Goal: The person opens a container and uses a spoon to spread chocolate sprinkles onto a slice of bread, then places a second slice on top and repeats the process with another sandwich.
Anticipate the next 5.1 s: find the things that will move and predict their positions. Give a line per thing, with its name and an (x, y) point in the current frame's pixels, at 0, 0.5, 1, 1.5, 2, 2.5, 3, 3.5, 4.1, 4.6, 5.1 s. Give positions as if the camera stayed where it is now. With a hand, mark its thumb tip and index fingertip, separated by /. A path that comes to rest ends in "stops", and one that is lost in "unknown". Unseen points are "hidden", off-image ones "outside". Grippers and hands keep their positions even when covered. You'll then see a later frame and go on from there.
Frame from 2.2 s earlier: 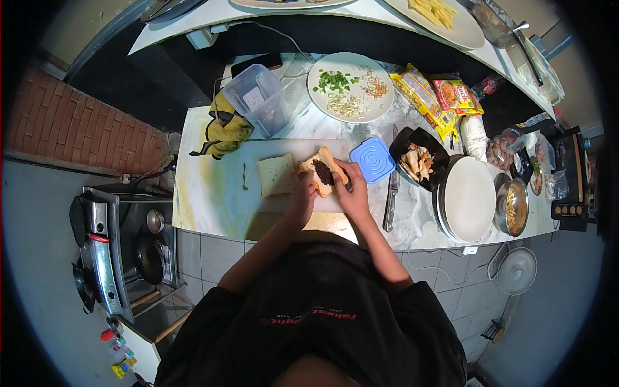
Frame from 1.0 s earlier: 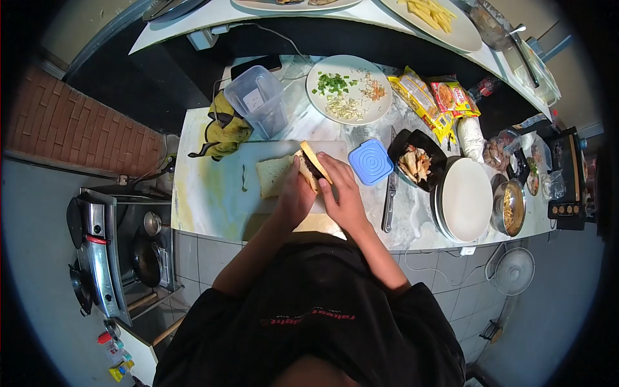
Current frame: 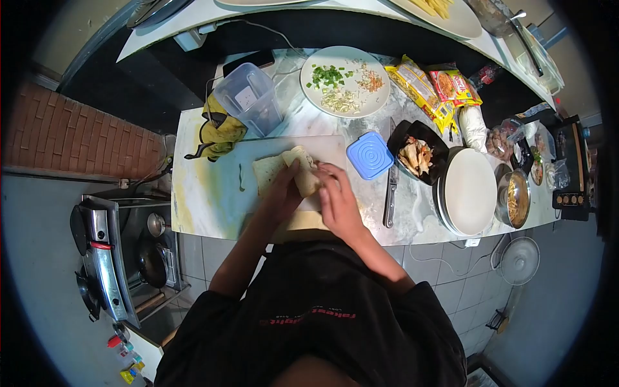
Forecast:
bread slice with chocolate sprinkles: (302, 170) (303, 175) (310, 175) (311, 173) (312, 169) (315, 167) (320, 164) (319, 163) (323, 159) stops
left hand: (293, 159)/(307, 156) (297, 161)/(310, 159) (308, 161)/(313, 158) (308, 158)/(315, 157) (308, 155)/(313, 153) (306, 149)/(318, 149) (301, 172)/(299, 169) (301, 176)/(298, 167) (305, 192)/(307, 175) (306, 192)/(310, 178) (303, 185)/(308, 178)
right hand: (317, 189)/(312, 168) (325, 172)/(322, 165) (327, 170)/(329, 166) (326, 166)/(326, 162) (325, 167)/(324, 161) (317, 173)/(324, 155) (328, 166)/(330, 146) (330, 162)/(328, 149) (341, 148)/(336, 142) (346, 145)/(342, 139) (334, 188)/(327, 177)

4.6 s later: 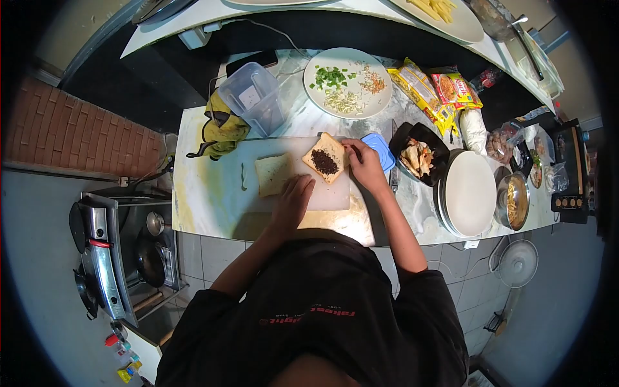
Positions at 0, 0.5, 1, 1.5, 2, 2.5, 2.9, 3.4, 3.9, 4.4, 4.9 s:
plain bread slice: (274, 174) (274, 174) (276, 172) (277, 174) (265, 169) stops
left hand: (309, 192)/(313, 178) (305, 185)/(311, 178) (294, 191)/(284, 168) (298, 188)/(275, 158) (278, 187)/(259, 158) (256, 177)/(257, 177) (282, 188)/(295, 171) (295, 186)/(308, 168) (294, 184)/(305, 170) (290, 184)/(299, 168) (283, 182)/(289, 171)
right hand: (349, 146)/(345, 140) (336, 188)/(329, 178) (329, 202)/(321, 184) (308, 190)/(296, 170) (298, 187)/(293, 171) (300, 203)/(294, 176) (325, 210)/(319, 184) (319, 210)/(312, 181) (323, 207)/(317, 185) (323, 203)/(317, 182) (306, 203)/(298, 182)

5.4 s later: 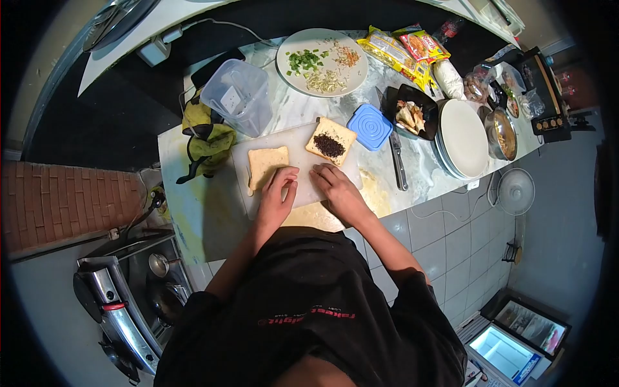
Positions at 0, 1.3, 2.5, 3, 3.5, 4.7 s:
right hand: (329, 189)/(314, 171) (327, 187)/(322, 179) (328, 186)/(325, 178) (335, 158)/(331, 153) (343, 141)/(339, 135) (328, 188)/(323, 179)

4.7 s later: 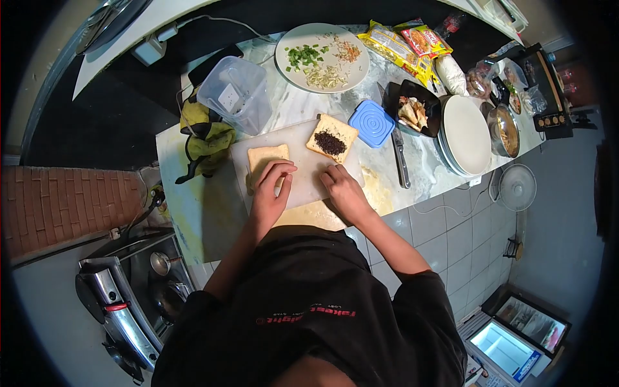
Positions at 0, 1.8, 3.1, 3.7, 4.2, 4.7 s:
bread slice with chocolate sprinkles: (332, 138) (332, 138) (332, 138) (329, 142) (325, 144) (322, 148)
right hand: (330, 186)/(325, 178) (331, 186)/(322, 171) (360, 183)/(362, 173) (349, 135)/(350, 125) (340, 140)/(337, 129) (339, 161)/(332, 141)

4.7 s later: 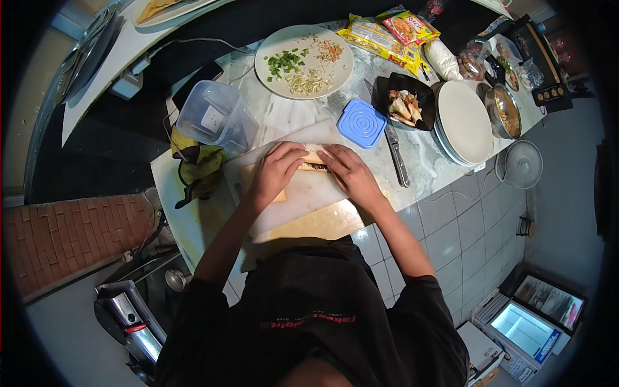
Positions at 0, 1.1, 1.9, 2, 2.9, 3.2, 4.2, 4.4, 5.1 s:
left hand: (301, 159)/(306, 151) (306, 175)/(311, 157) (305, 166)/(308, 159) (305, 169)/(307, 163) (309, 185)/(311, 163) (313, 190)/(308, 159) (318, 192)/(314, 162) (317, 181)/(305, 152) (311, 169)/(302, 147)
right hand: (332, 169)/(321, 150) (326, 172)/(320, 154) (327, 170)/(326, 159) (327, 173)/(326, 163) (320, 184)/(313, 156) (321, 186)/(312, 156) (325, 188)/(318, 160) (328, 170)/(329, 145) (323, 171)/(329, 155)

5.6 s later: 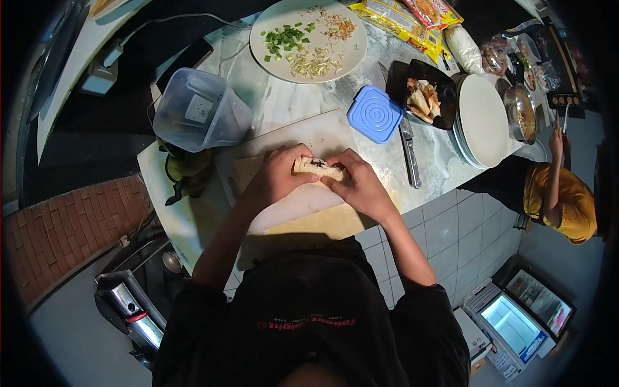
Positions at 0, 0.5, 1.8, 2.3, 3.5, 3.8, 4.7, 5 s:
bread slice with chocolate sprinkles: (319, 168) (317, 163) (319, 156) (319, 160) (312, 170) (307, 174) (289, 153) (294, 143)
left hand: (315, 176)/(308, 158) (315, 157)/(316, 145) (312, 166)/(309, 132) (313, 172)/(304, 132) (304, 168)/(303, 145) (303, 168)/(304, 147) (286, 147)/(284, 129) (289, 137)/(289, 123)
right hand: (326, 179)/(330, 160) (322, 168)/(323, 158) (327, 174)/(333, 145) (326, 177)/(332, 147) (317, 183)/(322, 161) (326, 176)/(323, 157) (339, 158)/(332, 147) (332, 150)/(325, 130)

